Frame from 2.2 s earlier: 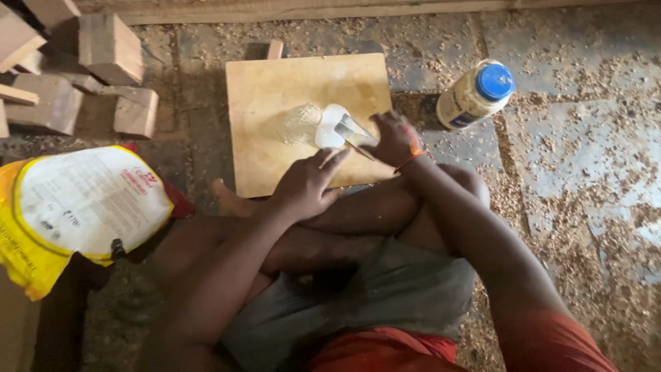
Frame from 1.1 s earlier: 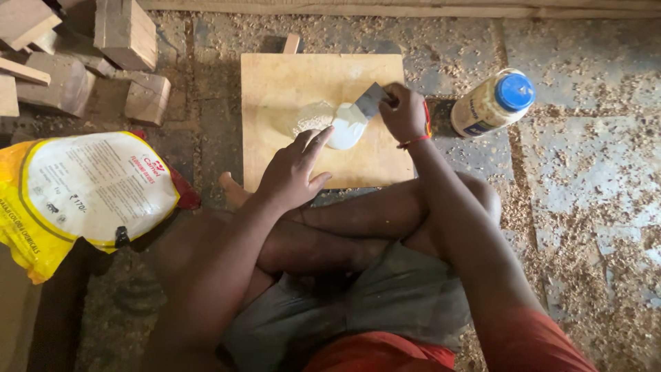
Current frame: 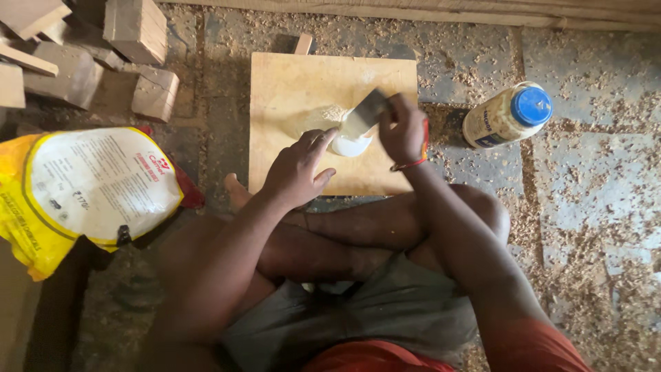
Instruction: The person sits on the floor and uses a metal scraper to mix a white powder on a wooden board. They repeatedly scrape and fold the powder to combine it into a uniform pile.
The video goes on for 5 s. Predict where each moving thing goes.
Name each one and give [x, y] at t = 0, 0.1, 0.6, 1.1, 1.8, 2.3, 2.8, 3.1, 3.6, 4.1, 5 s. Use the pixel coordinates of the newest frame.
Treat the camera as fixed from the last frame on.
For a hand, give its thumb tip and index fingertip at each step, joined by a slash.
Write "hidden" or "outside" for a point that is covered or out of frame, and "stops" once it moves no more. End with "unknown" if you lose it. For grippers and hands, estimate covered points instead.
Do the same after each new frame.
metal scraper: [367, 112] [383, 103] [371, 105] [361, 126] [366, 127] [373, 120] [369, 120] [336, 108] [337, 118] [349, 132] [349, 123]
left hand: [333, 173]/[333, 128] [331, 171]/[330, 127] [327, 173]/[326, 129] [326, 167]/[324, 123] [329, 175]/[328, 134] [323, 156]/[322, 130] [320, 149]/[318, 125] [307, 134]/[304, 117] [303, 132]/[298, 116] [307, 137]/[300, 115] [310, 135]/[296, 111]
right hand: [384, 111]/[387, 111] [404, 102]/[406, 103] [385, 106]/[393, 108] [375, 127]/[374, 126] [382, 126]/[381, 126] [384, 121]/[385, 120] [380, 119]/[383, 116] [351, 105]/[351, 103] [352, 113]/[343, 114] [370, 132]/[355, 129] [369, 124]/[357, 123]

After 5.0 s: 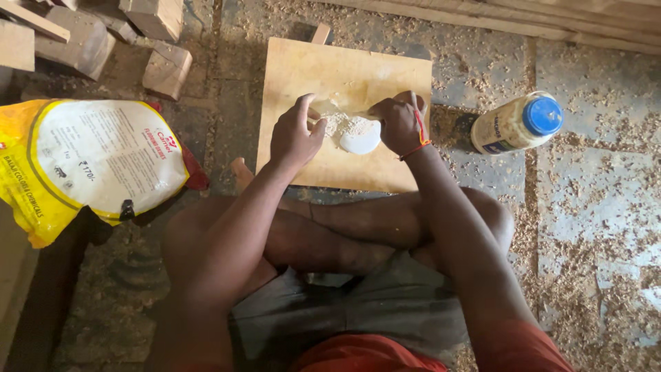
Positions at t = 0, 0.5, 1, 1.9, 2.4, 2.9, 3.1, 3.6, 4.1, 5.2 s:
metal scraper: [364, 114] [353, 103] [354, 104] [402, 111] [378, 106] [401, 130] [389, 123] [382, 117] [394, 149] [362, 127]
right hand: [383, 116]/[372, 114] [374, 104]/[360, 99] [370, 100]/[359, 99] [409, 116]/[415, 109] [388, 111]/[396, 105] [411, 131]/[409, 131] [398, 123]/[396, 118] [399, 119]/[403, 111] [404, 151]/[404, 146] [371, 126]/[369, 123]

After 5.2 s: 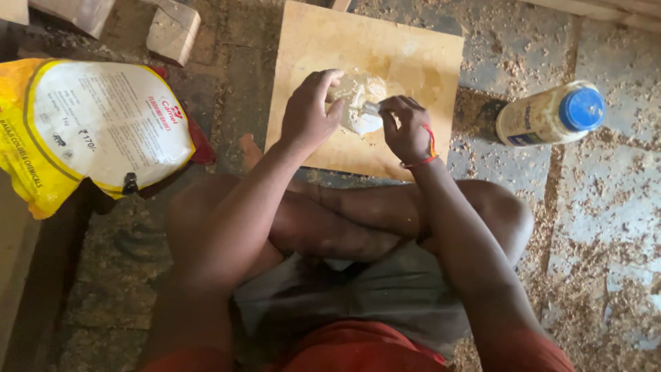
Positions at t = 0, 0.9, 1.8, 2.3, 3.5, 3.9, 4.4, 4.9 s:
metal scraper: [375, 110] [290, 70] [358, 92] [293, 80] [357, 94] [379, 95] [373, 143] [359, 158]
left hand: [343, 101]/[340, 71] [276, 60]/[269, 59] [350, 89]/[345, 83] [283, 75]/[277, 73] [352, 97]/[356, 95] [355, 103]/[369, 80] [326, 98]/[337, 73] [328, 101]/[339, 74]
right hand: [385, 109]/[384, 106] [390, 102]/[390, 87] [390, 104]/[393, 94] [391, 103]/[395, 94] [381, 104]/[387, 83] [386, 95]/[387, 88] [385, 160]/[381, 152] [361, 176]/[354, 163]

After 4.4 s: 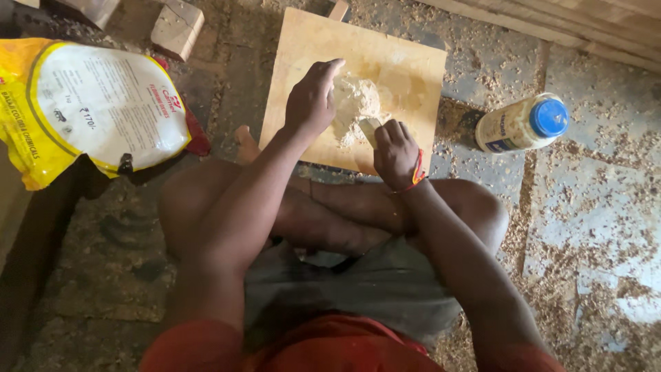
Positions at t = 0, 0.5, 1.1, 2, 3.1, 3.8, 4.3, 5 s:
metal scraper: [371, 130] [357, 145] [368, 100] [397, 81] [368, 100] [429, 106] [392, 110] [365, 106]
left hand: [329, 86]/[340, 62] [331, 88]/[343, 63] [331, 86]/[345, 61] [337, 100]/[349, 60] [330, 92]/[332, 56] [339, 91]/[342, 63] stops
right hand: [382, 147]/[378, 138] [359, 163]/[353, 149] [379, 104]/[372, 97] [408, 85]/[409, 71] [376, 98]/[372, 96] [437, 104]/[441, 103] [397, 108]/[403, 111] [371, 107]/[371, 106]

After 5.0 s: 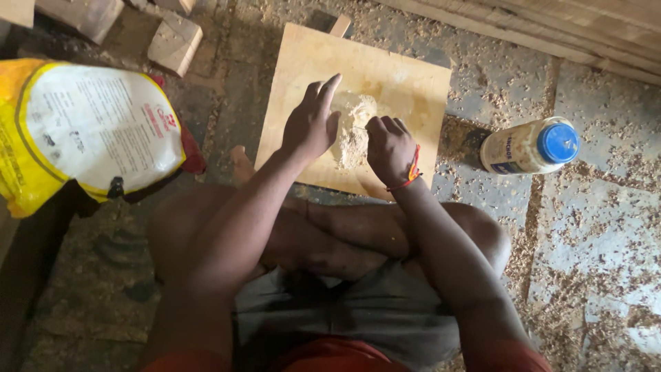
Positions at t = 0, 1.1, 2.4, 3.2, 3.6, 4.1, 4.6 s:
metal scraper: [366, 128] [395, 80] [380, 111] [398, 120] [361, 128] [340, 191] [348, 151]
right hand: [371, 129]/[371, 128] [405, 75]/[410, 63] [396, 110]/[396, 100] [406, 118]/[415, 111] [374, 130]/[367, 124] [339, 213]/[338, 190] [357, 163]/[345, 149]

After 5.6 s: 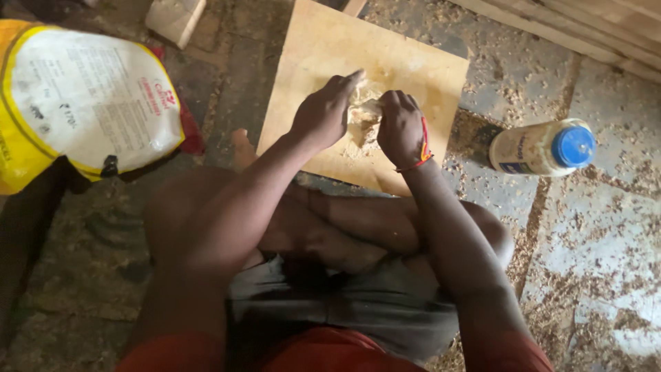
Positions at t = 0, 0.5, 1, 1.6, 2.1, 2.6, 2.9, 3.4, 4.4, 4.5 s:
metal scraper: [372, 104] [380, 100] [381, 127] [364, 175] [360, 158] [376, 112] [375, 109] [419, 105] [412, 124] [409, 119]
left hand: [342, 102]/[360, 73] [338, 107]/[354, 59] [334, 109]/[353, 61] [344, 120]/[353, 72] [346, 124]/[358, 75] [345, 122]/[357, 71] [346, 117]/[349, 64] [348, 111]/[345, 55] stops
right hand: [391, 110]/[387, 105] [395, 106]/[388, 101] [396, 130]/[383, 124] [375, 189]/[364, 174] [365, 186]/[359, 166] [388, 125]/[377, 117] [393, 114]/[387, 109] [423, 107]/[430, 96] [415, 127]/[420, 123] [411, 121]/[414, 119]

